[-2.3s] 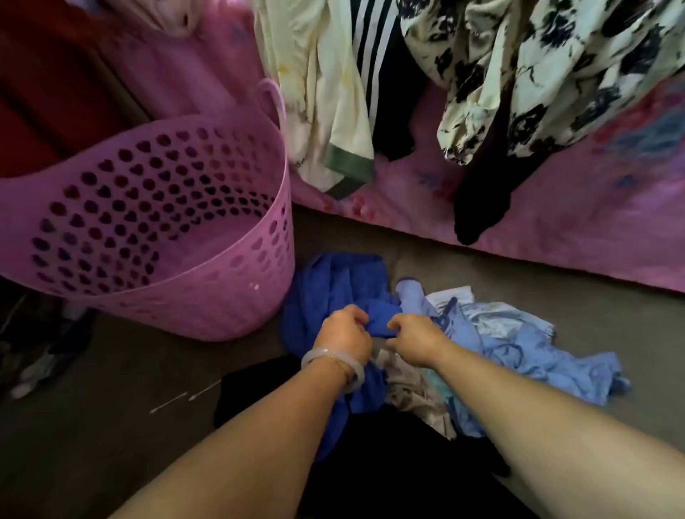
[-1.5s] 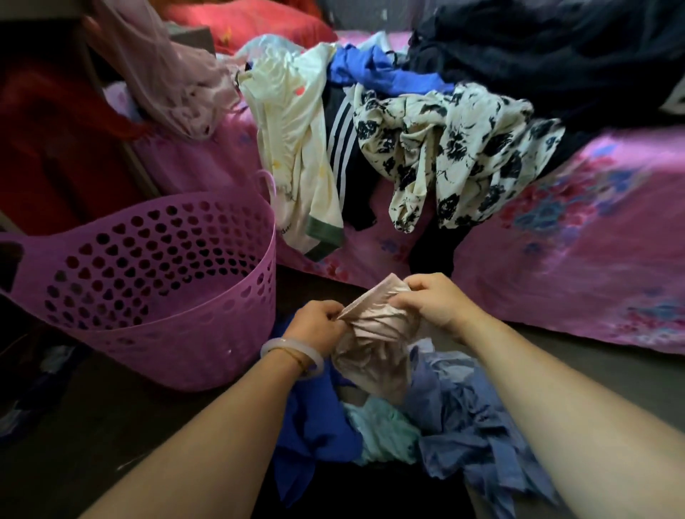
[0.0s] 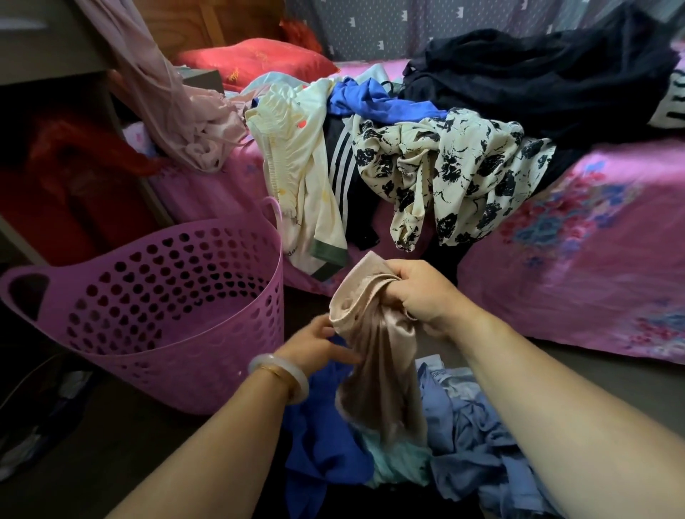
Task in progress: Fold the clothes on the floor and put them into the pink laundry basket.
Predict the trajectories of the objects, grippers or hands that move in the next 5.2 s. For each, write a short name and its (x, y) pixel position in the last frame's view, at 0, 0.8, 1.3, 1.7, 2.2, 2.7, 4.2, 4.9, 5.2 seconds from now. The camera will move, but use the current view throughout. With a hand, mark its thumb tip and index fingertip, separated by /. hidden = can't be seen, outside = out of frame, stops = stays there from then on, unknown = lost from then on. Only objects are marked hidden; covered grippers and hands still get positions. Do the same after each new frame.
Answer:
beige lace-trimmed underwear: (379, 348) (362, 359) (344, 314) (321, 328) (175, 260) hidden hidden hidden hidden
mint green underwear: (396, 460) (396, 460) (396, 460) (396, 460) (396, 460) (396, 460) (405, 377) (371, 370) (383, 347)
left hand: (359, 361)/(357, 327) (335, 324)/(313, 283) (291, 302)/(296, 301) (261, 281)/(260, 298) (129, 214)/(138, 227) (277, 255)/(277, 238) (365, 392)/(365, 361) (374, 285)/(371, 286) (336, 286)/(331, 277)
right hand: (384, 300)/(370, 295) (367, 309)/(372, 264) (399, 288)/(385, 279) (357, 259)/(361, 279) (211, 229)/(214, 227) (335, 278)/(330, 270) (389, 309)/(384, 309) (374, 356)/(362, 326) (399, 295)/(402, 309)

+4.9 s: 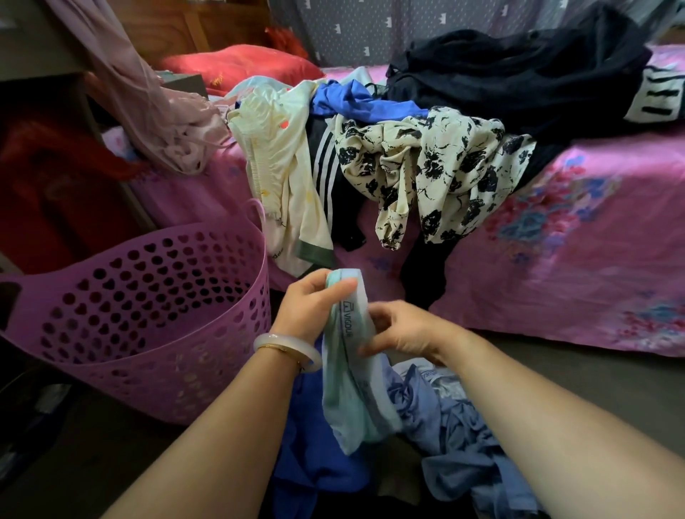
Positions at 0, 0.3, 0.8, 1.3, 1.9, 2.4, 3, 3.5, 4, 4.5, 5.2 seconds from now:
mint green underwear: (353, 369) (367, 346) (375, 376) (370, 332) (377, 347) (365, 376) (354, 338) (346, 317) (226, 253) (182, 371) (182, 371)
blue-gray underwear with dark trim: (420, 407) (420, 407) (420, 407) (420, 407) (420, 407) (420, 407) (420, 407) (420, 407) (420, 407) (420, 407) (390, 353)
left hand: (357, 282)/(354, 284) (319, 285)/(313, 276) (261, 280)/(280, 275) (261, 314)/(282, 307) (311, 326)/(302, 332) (373, 338)/(375, 335) (351, 336)/(349, 329) (320, 320)/(322, 309) (166, 225)/(161, 208) (221, 268)/(218, 245) (376, 378)/(364, 336)
right hand: (360, 355)/(347, 326) (384, 294)/(388, 307) (441, 333)/(428, 330) (453, 289)/(440, 278) (435, 309)/(453, 314) (346, 300)/(342, 314) (393, 243)/(357, 278) (378, 323)/(354, 297) (231, 224)/(239, 225) (311, 270)/(311, 259) (371, 333)/(379, 336)

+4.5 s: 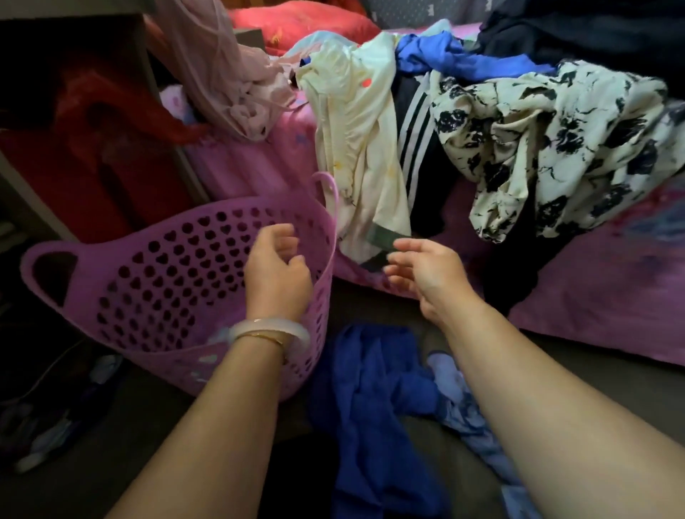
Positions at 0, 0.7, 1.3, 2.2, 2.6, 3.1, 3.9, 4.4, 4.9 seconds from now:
blue-gray underwear with dark trim: (458, 398) (465, 394) (403, 310) (432, 336) (481, 352) (419, 350) (434, 376) (434, 347) (460, 319)
left hand: (296, 253)/(292, 225) (462, 394)/(443, 340) (390, 277)/(396, 265) (401, 261)/(408, 249) (526, 298)/(495, 269) (405, 256)/(410, 271) (457, 290)/(484, 296) (441, 327)/(436, 286) (398, 338)/(400, 345)
right hand: (395, 261)/(396, 247) (457, 340)/(469, 344) (549, 231)/(532, 256) (513, 257)/(499, 269) (489, 247)/(478, 270) (563, 294)/(550, 294) (460, 280)/(452, 288) (525, 281)/(481, 269) (626, 214)/(593, 196)

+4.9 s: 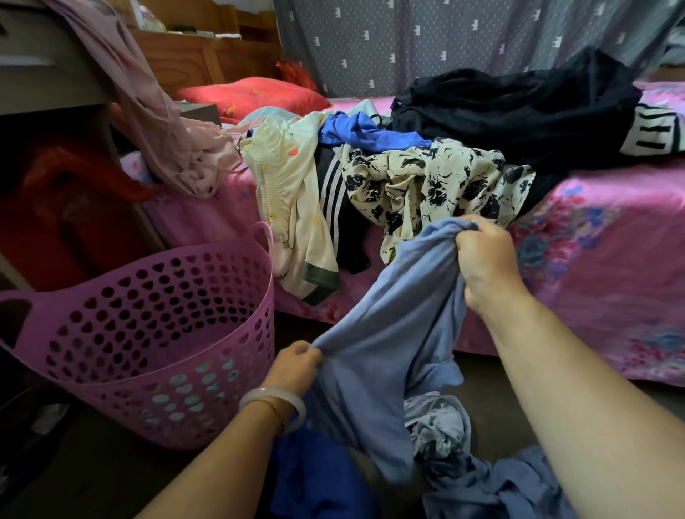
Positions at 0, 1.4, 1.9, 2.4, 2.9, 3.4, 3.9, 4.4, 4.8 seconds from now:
blue-gray underwear with dark trim: (391, 342) (355, 357) (349, 350) (364, 362) (364, 356) (353, 344) (356, 376) (326, 297) (284, 281)
left hand: (319, 356)/(319, 362) (324, 301)/(349, 300) (323, 318)/(355, 315) (309, 322)/(305, 325) (307, 326)/(310, 308) (293, 317)/(287, 337) (353, 359)/(368, 347) (319, 341)/(337, 338) (229, 282)/(267, 275)
right hand: (458, 249)/(438, 237) (399, 310)/(354, 361) (404, 293)/(349, 315) (397, 318)/(397, 319) (412, 296)/(417, 288) (399, 301)/(408, 309) (337, 333)/(354, 327) (338, 270)/(328, 250) (303, 251)/(302, 236)

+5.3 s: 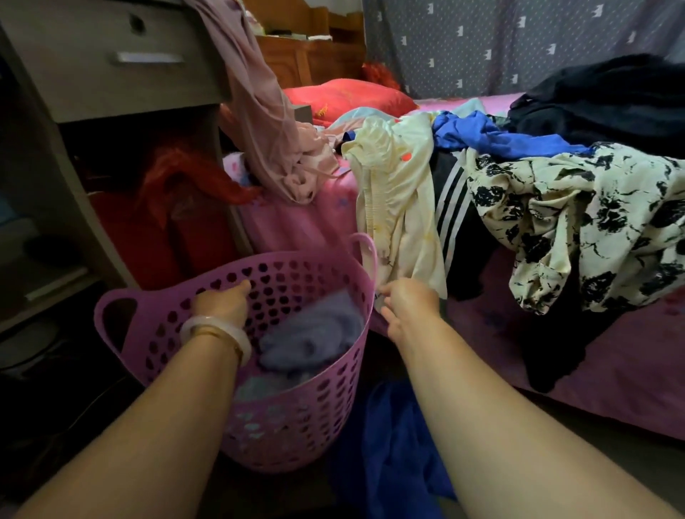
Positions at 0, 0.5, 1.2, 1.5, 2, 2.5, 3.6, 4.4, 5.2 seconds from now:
light gray underwear: outside outside (642, 448) (598, 482) (618, 509) (585, 466) (529, 445) (490, 452) (478, 454)
left hand: (251, 281)/(235, 299) (486, 352)/(476, 345) (536, 441)/(524, 418) (521, 406)/(515, 377) (539, 427)/(506, 361) (461, 397)/(485, 411) (451, 383)/(466, 391) (500, 384)/(495, 399) (460, 384)/(463, 410)
right hand: (386, 286)/(381, 282) (582, 407)/(573, 404) (541, 368)/(527, 356) (522, 400)/(506, 368) (511, 375)/(494, 367) (554, 324)/(598, 353) (578, 374)/(550, 368) (533, 442)/(500, 415) (502, 387)/(531, 410)

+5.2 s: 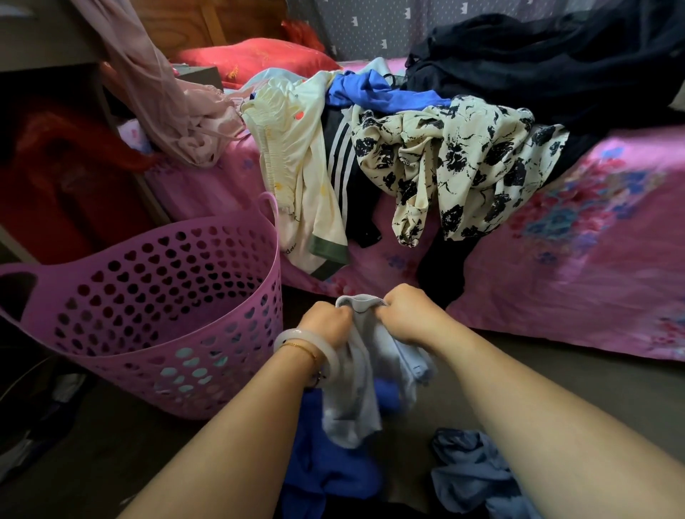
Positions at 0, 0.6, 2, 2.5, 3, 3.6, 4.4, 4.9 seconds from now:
light gray underwear: (366, 364) (377, 345) (268, 258) (222, 320) (222, 320) hidden hidden hidden
blue-gray garment with white tag: (482, 473) (482, 473) (482, 473) (482, 473) (482, 473) (512, 450) (407, 343) (413, 355)
left hand: (343, 308)/(339, 325) (355, 328)/(346, 318) (188, 219)/(174, 233) (155, 244)/(126, 230) (372, 289)/(375, 276) (440, 395)/(436, 381) (331, 278)/(336, 276) (317, 238)/(320, 239)
right hand: (376, 307)/(392, 318) (389, 314)/(361, 309) (268, 216)/(281, 223) (222, 253)/(238, 241) (435, 299)/(427, 295) (473, 399)/(460, 397) (453, 242)/(449, 238) (456, 256)/(471, 269)

